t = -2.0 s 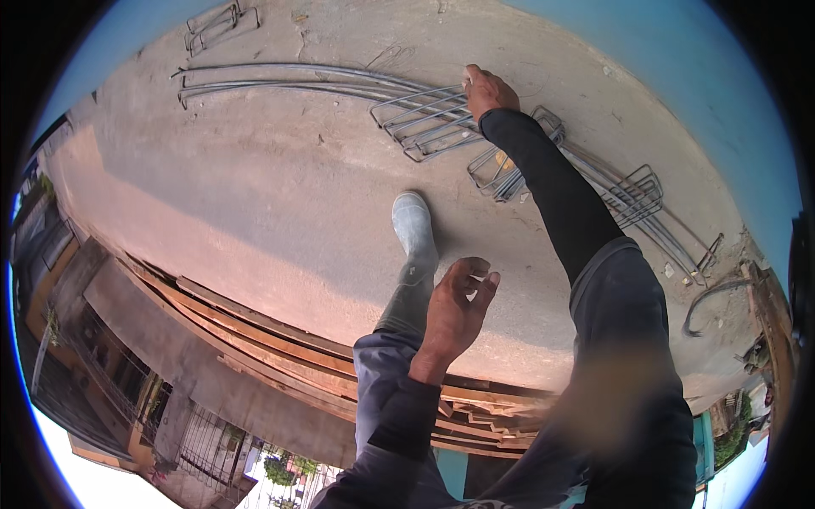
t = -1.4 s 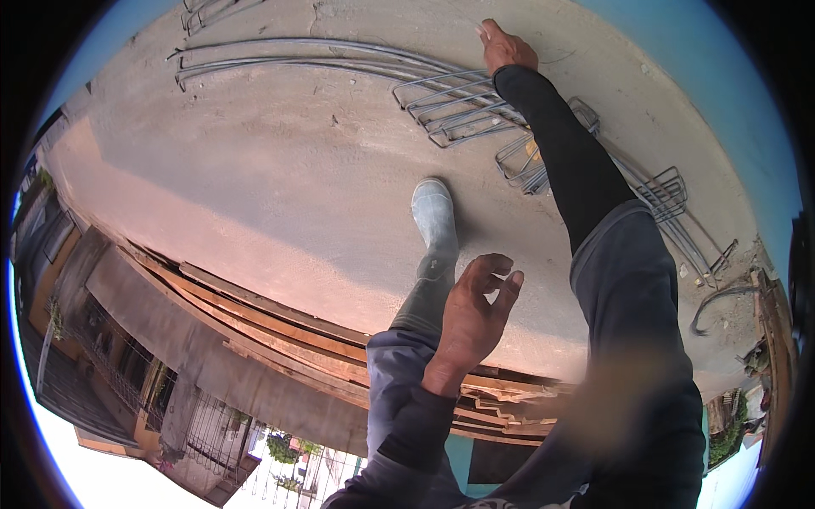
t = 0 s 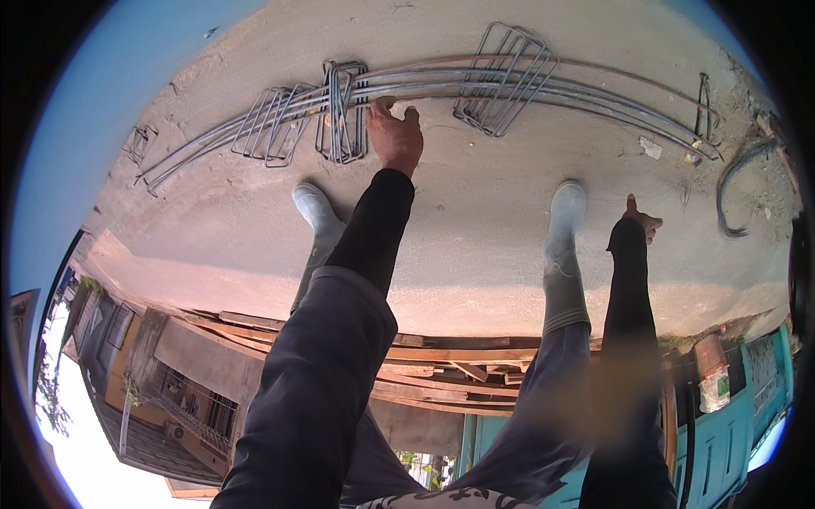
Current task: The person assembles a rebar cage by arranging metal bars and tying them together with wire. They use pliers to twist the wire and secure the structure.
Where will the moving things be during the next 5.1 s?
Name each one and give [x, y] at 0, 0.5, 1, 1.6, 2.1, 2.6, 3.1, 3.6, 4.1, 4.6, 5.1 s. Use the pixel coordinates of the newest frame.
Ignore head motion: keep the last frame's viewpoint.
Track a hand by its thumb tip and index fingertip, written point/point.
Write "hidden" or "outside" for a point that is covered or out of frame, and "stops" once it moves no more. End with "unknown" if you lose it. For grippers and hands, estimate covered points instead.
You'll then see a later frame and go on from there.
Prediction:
bunch of rectangular steel stirrups: [274, 123] [274, 123] [274, 123] [274, 123] [274, 123] [292, 121] [279, 126] [265, 106] [275, 114] stops
bunch of rectangular steel stirrups: [343, 111] [348, 107] [355, 98] [378, 97] [376, 95] [372, 96] [358, 95] [350, 87] stops
bunch of rectangular steel stirrups: [504, 79] [504, 79] [504, 79] [504, 79] [504, 79] [504, 79] [504, 79] [503, 77] [482, 71] [469, 62] [469, 62]
long rusty hooked rebar: [439, 59] [439, 59] [439, 59] [439, 59] [439, 59] [439, 59] [439, 59] [439, 59] [439, 59] [409, 56] [398, 42]
left hand: [412, 111]/[394, 101] [340, 125]/[346, 114] [342, 129]/[355, 113] [347, 105]/[351, 120] [294, 116]/[252, 107] [296, 125]/[268, 118] [282, 108]/[281, 120] [298, 118]/[280, 114] [382, 85]/[337, 89] [411, 74]/[405, 64] [417, 45]/[414, 39]
right hand: [632, 201]/[650, 219] [395, 120]/[401, 117] [351, 125]/[365, 119] [380, 110]/[382, 114] [379, 108]/[383, 108] [374, 103]/[379, 106] [357, 93]/[373, 104] [496, 99]/[520, 108] [480, 84]/[487, 81] [556, 93]/[550, 92] [551, 109]/[552, 108]

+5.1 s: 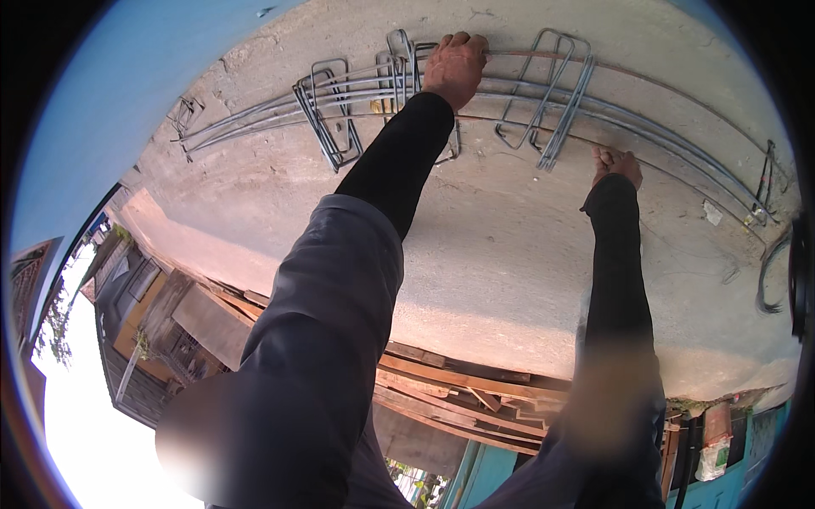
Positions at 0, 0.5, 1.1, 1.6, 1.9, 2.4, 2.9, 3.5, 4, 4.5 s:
bunch of rectangular steel stirrups: [327, 115] [327, 115] [327, 115] [325, 115] [326, 115] [326, 115] [333, 107] [327, 112] [322, 111] [311, 106]
single rectangular steel stirrup: hidden hidden hidden [303, 110] [293, 119] [290, 127] [290, 127] [285, 130] [273, 133] [273, 133]
long rusty hooked rebar: [465, 51] [438, 44] stops
long hooked steel rebar: [503, 122] [486, 111] [472, 117] [430, 116] stops
left hand: [486, 58]/[484, 50] [438, 50]/[432, 35] [398, 136]/[391, 129] [321, 133]/[321, 131] [317, 135]/[314, 134] [291, 137]/[287, 139] [307, 138]/[311, 136] [305, 142]/[308, 136] [330, 113]/[328, 115] [323, 123]/[326, 118]
right hand: [619, 148]/[618, 146] [603, 129]/[592, 130] [567, 131]/[565, 134] [462, 155]/[466, 153] [376, 162]/[384, 161] [393, 177]/[401, 177] [339, 139]/[354, 131] [348, 139]/[360, 127] [347, 128]/[351, 127] [330, 106]/[342, 104]

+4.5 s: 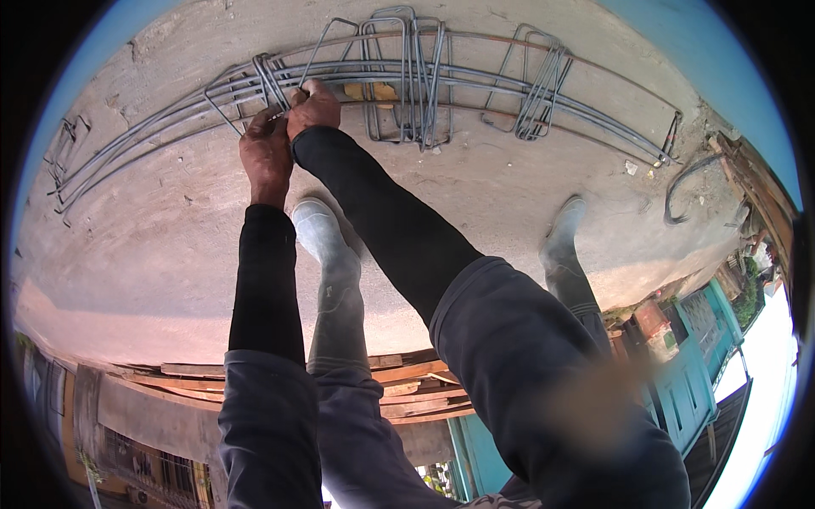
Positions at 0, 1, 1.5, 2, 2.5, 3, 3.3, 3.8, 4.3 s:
bunch of rectangular steel stirrups: [283, 87] [299, 106] [294, 117] [315, 87] [353, 63] [349, 56] [369, 64] [354, 67] [321, 83]
left hand: [286, 113]/[282, 107] [319, 101]/[307, 110] [307, 116]/[301, 117] [303, 118]/[310, 121] [301, 129]/[305, 133] [328, 71]/[334, 85] [308, 85]/[313, 117] [276, 90]/[266, 104] [251, 114]/[252, 118]
right hand: [290, 91]/[300, 91] [319, 87]/[330, 87] [320, 87]/[332, 85] [325, 102]/[342, 99] [354, 73]/[344, 88] [358, 62]/[350, 86] [361, 69]/[354, 92] [326, 101]/[337, 100] [339, 136]/[341, 130]

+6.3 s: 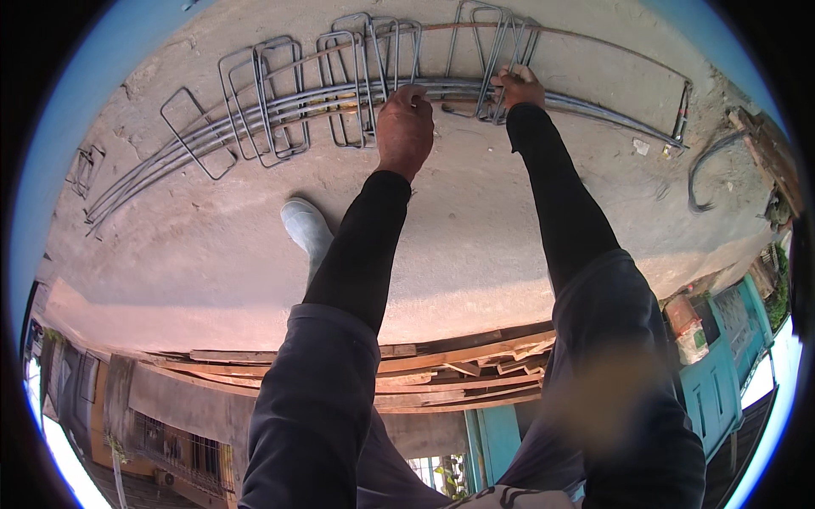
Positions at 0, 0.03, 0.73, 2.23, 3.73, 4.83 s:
bunch of rectangular steel stirrups: [369, 79] [369, 79] [369, 79] [351, 79] [339, 88] [339, 88]
left hand: [422, 101]/[420, 94] [429, 98]/[427, 91] [442, 84]/[442, 67] [304, 89]/[307, 83] [382, 234]/[360, 219] [480, 446]/[453, 456]
right hand: [502, 70]/[501, 66] [504, 72]/[502, 67] [558, 86]/[562, 81] [359, 82]/[379, 74] [498, 243]/[491, 226] [621, 347]/[620, 336]

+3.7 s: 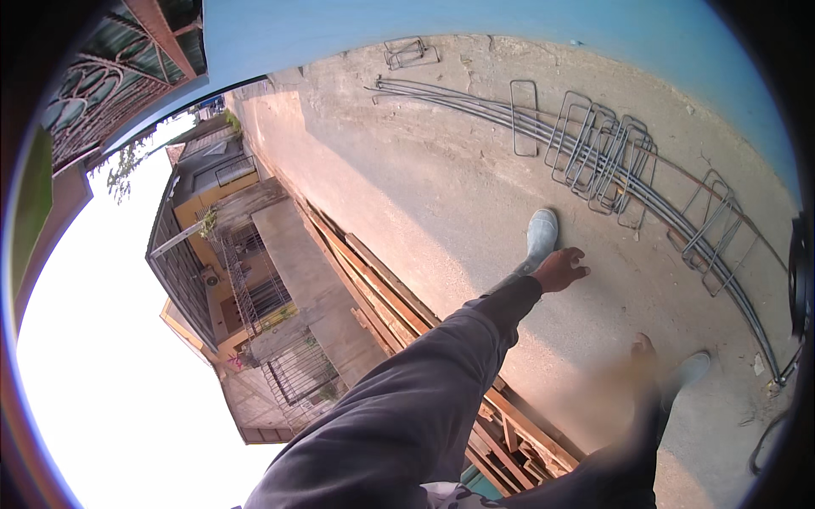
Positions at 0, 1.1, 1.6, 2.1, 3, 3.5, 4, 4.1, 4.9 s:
left hand: [585, 270]/[577, 253] [516, 448]/[494, 438] outside [634, 474]/[632, 466] unknown
right hand: [632, 342]/[636, 330] [641, 479]/[646, 473] [629, 479]/[638, 471] [734, 399]/[747, 384] unknown

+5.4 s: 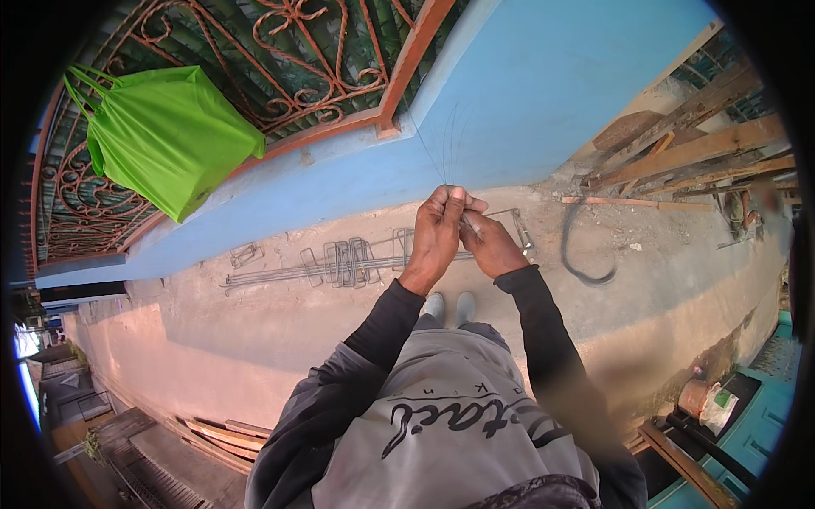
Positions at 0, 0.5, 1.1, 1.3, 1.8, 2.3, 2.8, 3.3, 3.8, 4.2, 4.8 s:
thin tie wire strands: [458, 204] [409, 242] [389, 263] [382, 268] [353, 270] [374, 280] [410, 247] [488, 279] [544, 321] [565, 341] [548, 244]
left hand: [455, 190]/[466, 198] [319, 199]/[337, 201] [366, 237]/[385, 236] [375, 252]/[391, 258] [297, 252]/[308, 249] [284, 247]/[299, 248] [368, 213]/[384, 221] [456, 227]/[463, 236] [502, 300]/[488, 303] [489, 380]/[474, 393] [491, 263]/[487, 265]
right hand: [458, 225]/[459, 224] [471, 266]/[467, 276] [433, 284]/[431, 289] [415, 284]/[417, 290] [424, 260]/[433, 269] [472, 291]/[480, 299] [420, 260]/[419, 254] [488, 288]/[482, 292] [549, 333]/[549, 333] [571, 363]/[568, 368] [557, 251]/[558, 251]

